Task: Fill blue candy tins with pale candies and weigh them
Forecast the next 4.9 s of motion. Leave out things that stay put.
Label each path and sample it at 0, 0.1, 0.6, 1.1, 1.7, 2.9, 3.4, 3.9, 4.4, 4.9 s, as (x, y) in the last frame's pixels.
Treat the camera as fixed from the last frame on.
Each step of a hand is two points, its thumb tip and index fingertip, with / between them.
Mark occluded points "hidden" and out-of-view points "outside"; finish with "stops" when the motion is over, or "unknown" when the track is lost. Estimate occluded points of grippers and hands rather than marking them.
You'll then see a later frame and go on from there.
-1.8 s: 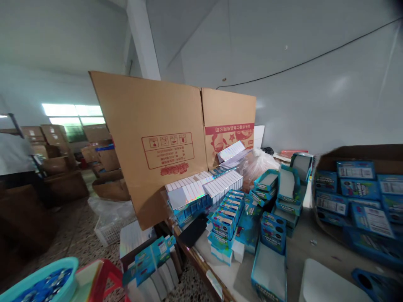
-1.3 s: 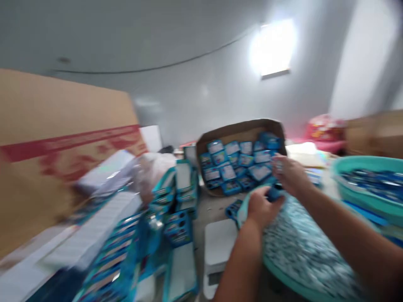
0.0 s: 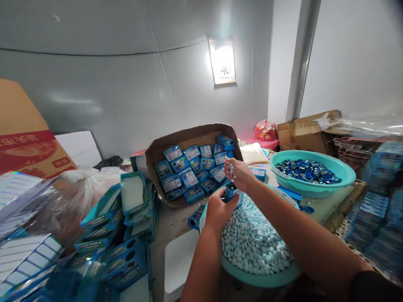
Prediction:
blue candy tin: (232, 195) (233, 195) (231, 194) (230, 194) (231, 195) (232, 193) (184, 211) (181, 245) stops
handful of pale candies: (231, 171) (231, 171) (230, 173) (227, 177) (230, 180) hidden hidden hidden hidden hidden
left hand: (238, 195)/(236, 197) (238, 195)/(236, 197) (237, 194)/(228, 178) (238, 194)/(230, 177) (238, 193)/(231, 178) (233, 191)/(224, 178) (182, 215)/(177, 209) (172, 239)/(169, 231) (201, 220)/(207, 210) (198, 217)/(203, 206)
right hand: (223, 157)/(227, 162) (224, 158)/(227, 162) (224, 160)/(226, 164) (222, 166)/(224, 171) (224, 169)/(225, 174) (222, 171)/(222, 176) (223, 184)/(230, 188) (231, 210)/(232, 203) (229, 253)/(216, 226) (237, 219)/(230, 213)

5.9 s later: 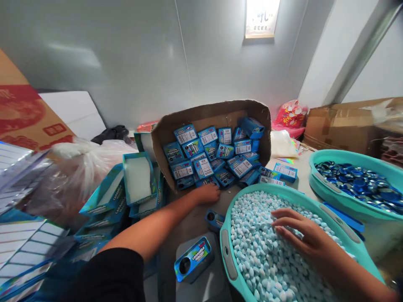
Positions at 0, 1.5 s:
left hand: (215, 198)/(214, 199) (228, 192)/(227, 194)
right hand: (277, 229)/(271, 232) (305, 202)/(295, 211)

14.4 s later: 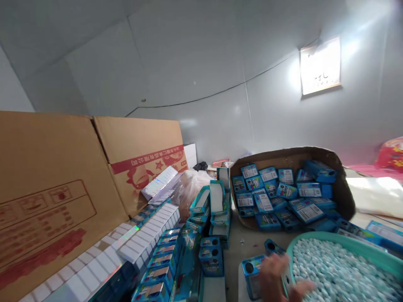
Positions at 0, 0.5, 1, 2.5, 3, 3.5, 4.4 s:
blue candy tin: (254, 276) (255, 257) (393, 291) (363, 262) (364, 262) (363, 261) (360, 261)
handful of pale candies: hidden hidden outside (374, 233) (376, 236) (374, 236) (368, 236)

